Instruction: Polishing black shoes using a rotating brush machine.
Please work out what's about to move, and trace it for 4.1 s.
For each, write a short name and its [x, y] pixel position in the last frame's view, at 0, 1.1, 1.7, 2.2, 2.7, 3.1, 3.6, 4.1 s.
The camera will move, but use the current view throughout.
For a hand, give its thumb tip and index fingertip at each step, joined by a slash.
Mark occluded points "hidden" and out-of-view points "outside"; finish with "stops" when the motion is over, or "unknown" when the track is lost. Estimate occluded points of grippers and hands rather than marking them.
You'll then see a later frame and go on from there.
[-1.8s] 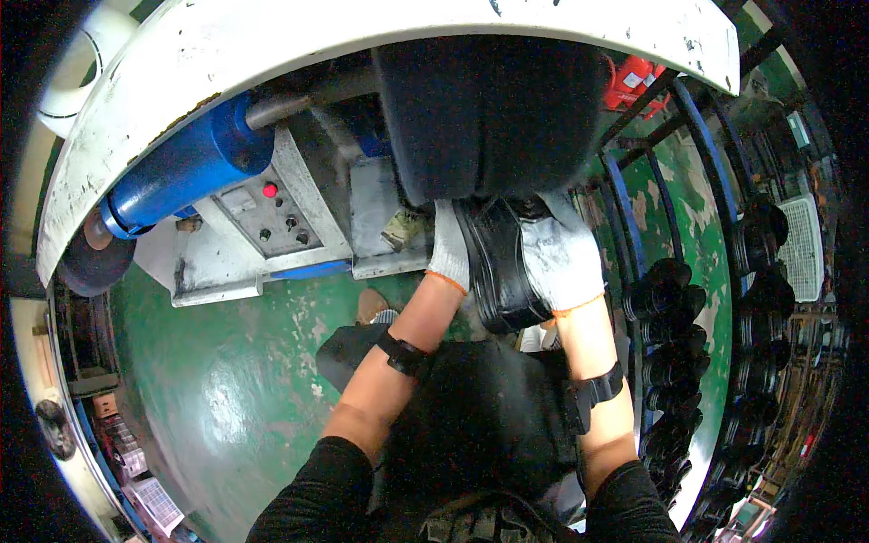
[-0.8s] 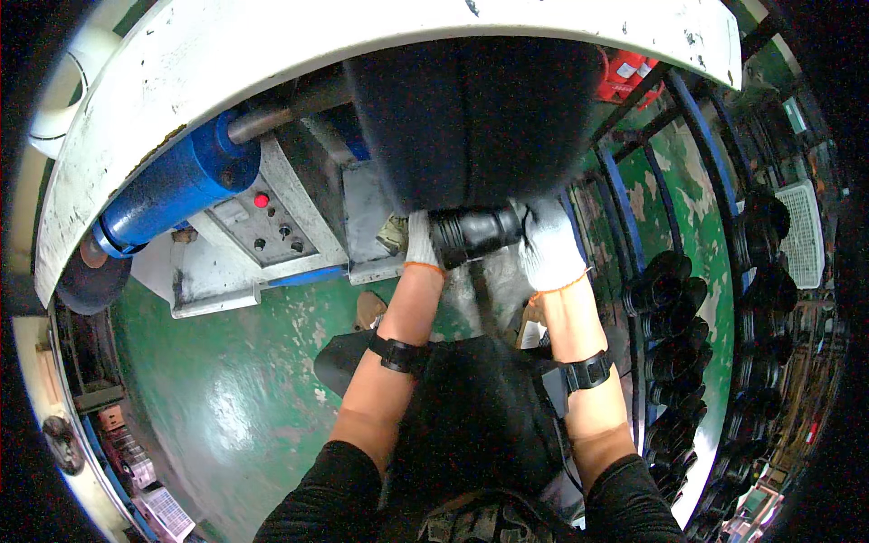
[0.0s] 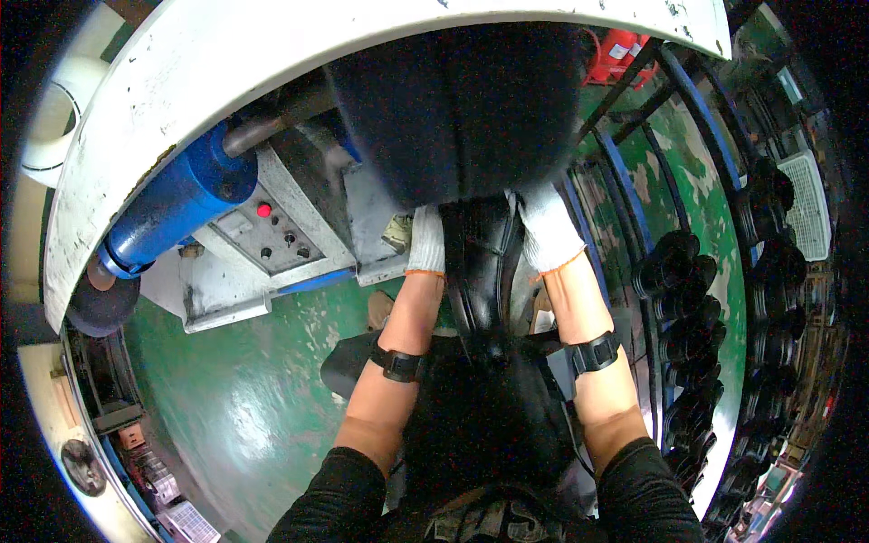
black leather shoe: [482, 271] [488, 219] [462, 225] [505, 230] [476, 227] [502, 236] [687, 184] [735, 132]
left hand: [452, 194]/[457, 178] [470, 188]/[493, 173] [392, 183]/[418, 155] [443, 172]/[468, 150] [438, 179]/[459, 155] [446, 203]/[493, 188] [488, 223]/[538, 223] [500, 226]/[540, 227]
right hand: [513, 177]/[501, 166] [546, 171]/[526, 170] [491, 188]/[490, 160] [550, 281]/[552, 257] [500, 209]/[501, 192] [518, 269]/[518, 242] [720, 195]/[709, 165] [759, 99]/[749, 87]

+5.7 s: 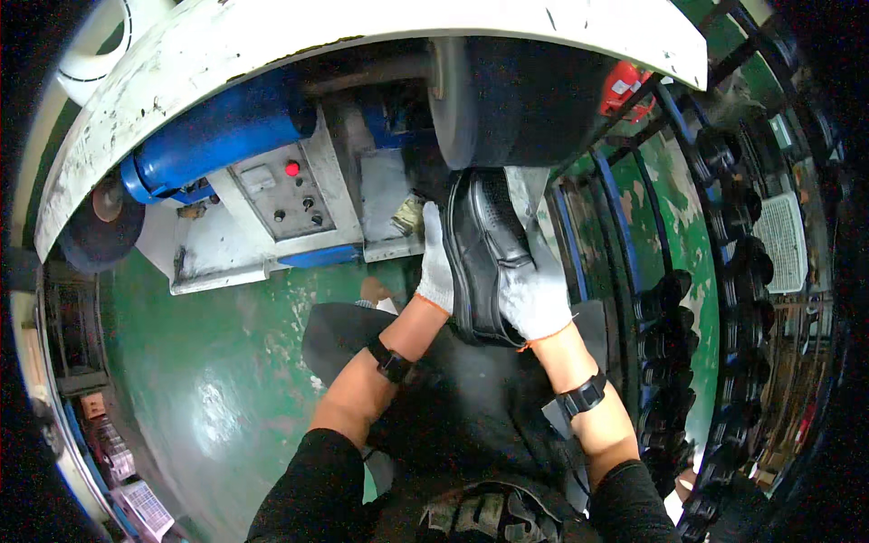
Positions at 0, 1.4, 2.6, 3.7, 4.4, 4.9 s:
black leather shoe: [486, 251] [456, 202] [462, 242] [485, 207] [426, 175] [479, 209]
left hand: [435, 206]/[482, 194] [414, 152]/[437, 145] [412, 152]/[421, 152] [484, 199]/[481, 178] [375, 144]/[404, 120] [424, 164]/[465, 147]
right hand: [534, 226]/[500, 219] [495, 184]/[498, 186] [493, 185]/[486, 167] [536, 191]/[529, 185] [438, 159]/[450, 143] [518, 105]/[468, 98]

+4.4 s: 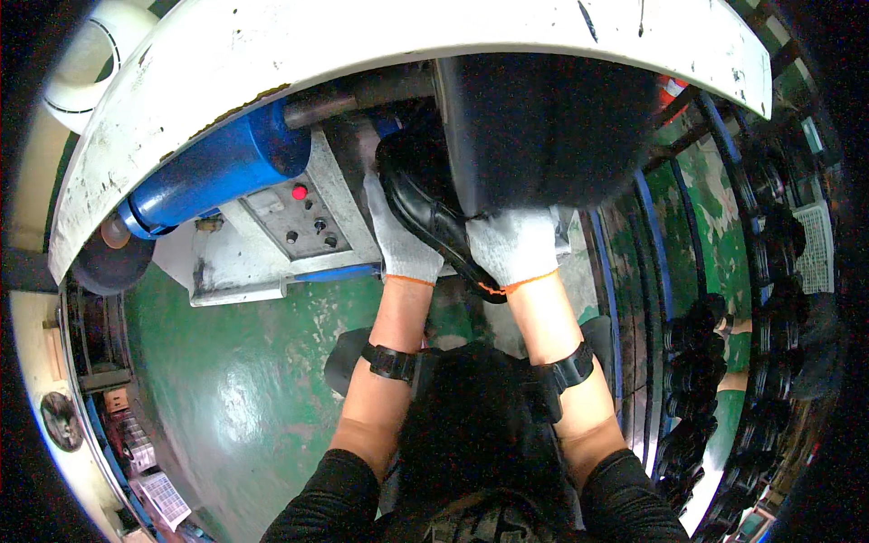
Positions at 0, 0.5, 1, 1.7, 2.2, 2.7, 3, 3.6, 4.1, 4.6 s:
black leather shoe: [434, 210] [494, 250] [544, 280] [522, 250] [497, 231] [511, 279] [510, 281] [514, 254] [543, 235] [528, 240]
left hand: [377, 173]/[410, 143] [432, 196]/[480, 173] [482, 192]/[532, 186] [472, 183]/[497, 177] [460, 200]/[473, 186] [465, 201]/[486, 195] [479, 211]/[483, 207] [514, 210]/[533, 199] [533, 197]/[551, 178] [474, 193]/[494, 172]
right hand: [449, 190]/[464, 166] [541, 124]/[481, 116] [566, 252]/[559, 222] [570, 219]/[550, 198] [552, 207]/[549, 200] [563, 197]/[558, 187] [561, 191]/[551, 182] [577, 171]/[563, 158] [597, 207]/[581, 201] [560, 195]/[557, 167]

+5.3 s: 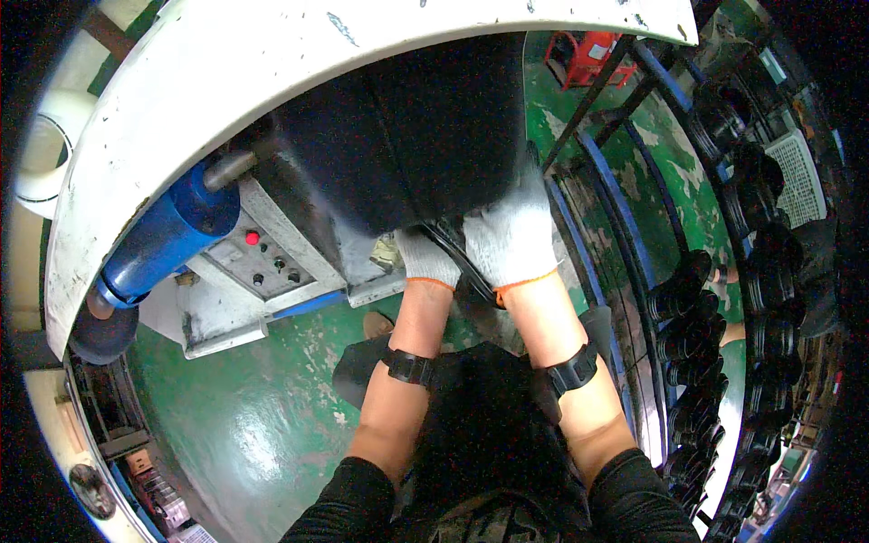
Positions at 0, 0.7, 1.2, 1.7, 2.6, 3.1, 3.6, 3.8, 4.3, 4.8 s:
black leather shoe: [455, 251] [475, 268] [610, 243] [645, 216] stops
black leather shoe: [680, 284] [680, 284] [680, 284] [680, 284] [501, 318] [445, 304] [439, 275] [428, 269] [412, 246] [411, 262]
left hand: [405, 202]/[422, 175] [421, 234]/[467, 214] [461, 239]/[504, 243] [456, 243]/[489, 248] [459, 258]/[505, 248] [379, 244]/[437, 221] [361, 196]/[416, 186] [350, 193]/[389, 182] [352, 200]/[367, 184] [351, 203]/[385, 198]
right hand: [470, 184]/[478, 142] [514, 281]/[484, 249] [640, 227]/[632, 220] [650, 230]/[661, 233] [510, 384]/[530, 387] [492, 248]/[452, 253] [453, 231]/[457, 219] [447, 221]/[437, 215] [453, 215]/[444, 213] [449, 222]/[451, 217]

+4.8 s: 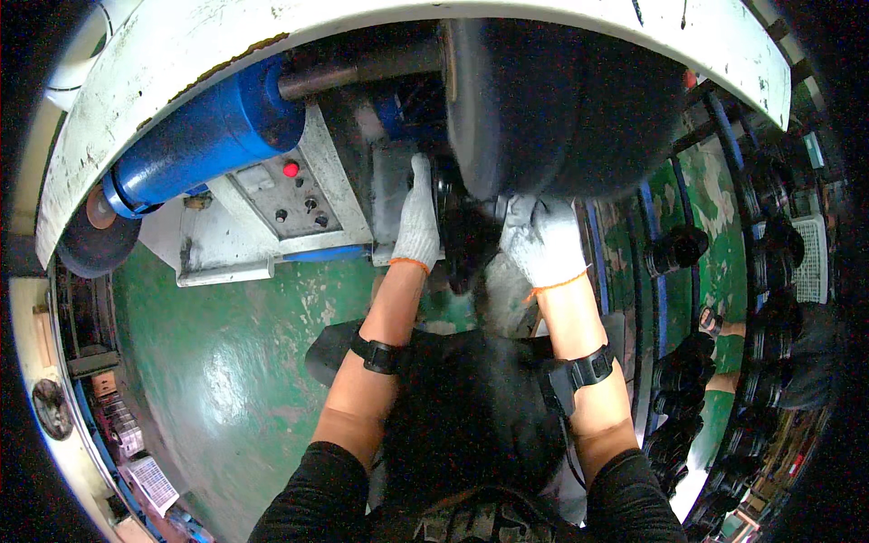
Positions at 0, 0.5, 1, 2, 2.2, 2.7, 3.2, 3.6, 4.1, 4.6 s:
black leather shoe: [468, 233] [467, 264] [479, 239] [460, 200] [454, 186] [415, 178] [526, 254] [549, 269] [528, 252] [533, 216]
left hand: [415, 159]/[447, 164] [426, 166]/[447, 162] [456, 173]/[503, 163] [408, 163]/[435, 137] [376, 157]/[409, 128] [371, 151]/[402, 120] [469, 177]/[522, 169] [484, 168]/[518, 165] [461, 173]/[473, 163] [460, 178]/[480, 167]
right hand: [516, 204]/[518, 200] [517, 189]/[512, 171] [540, 181]/[540, 155] [516, 194]/[504, 161] [491, 226]/[509, 197] [443, 203]/[462, 187] [575, 228]/[546, 206] [582, 233]/[566, 206] [584, 204]/[560, 190] [562, 198]/[553, 186]

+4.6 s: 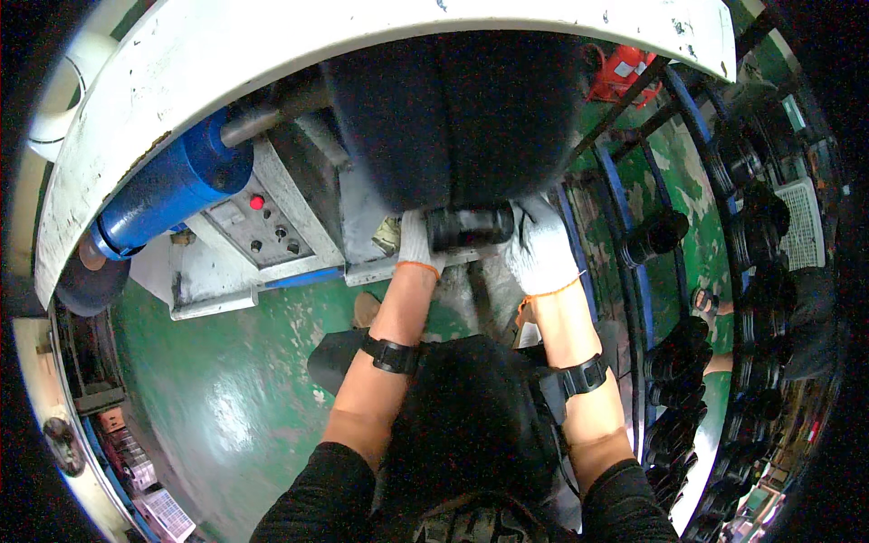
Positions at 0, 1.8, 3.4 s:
black leather shoe: [471, 227] [471, 230] [654, 298]
left hand: [414, 194]/[435, 179] [411, 184]/[430, 162] [520, 236]/[569, 248]
right hand: [509, 202]/[499, 191] [495, 185]/[495, 149] [641, 308]/[640, 300]

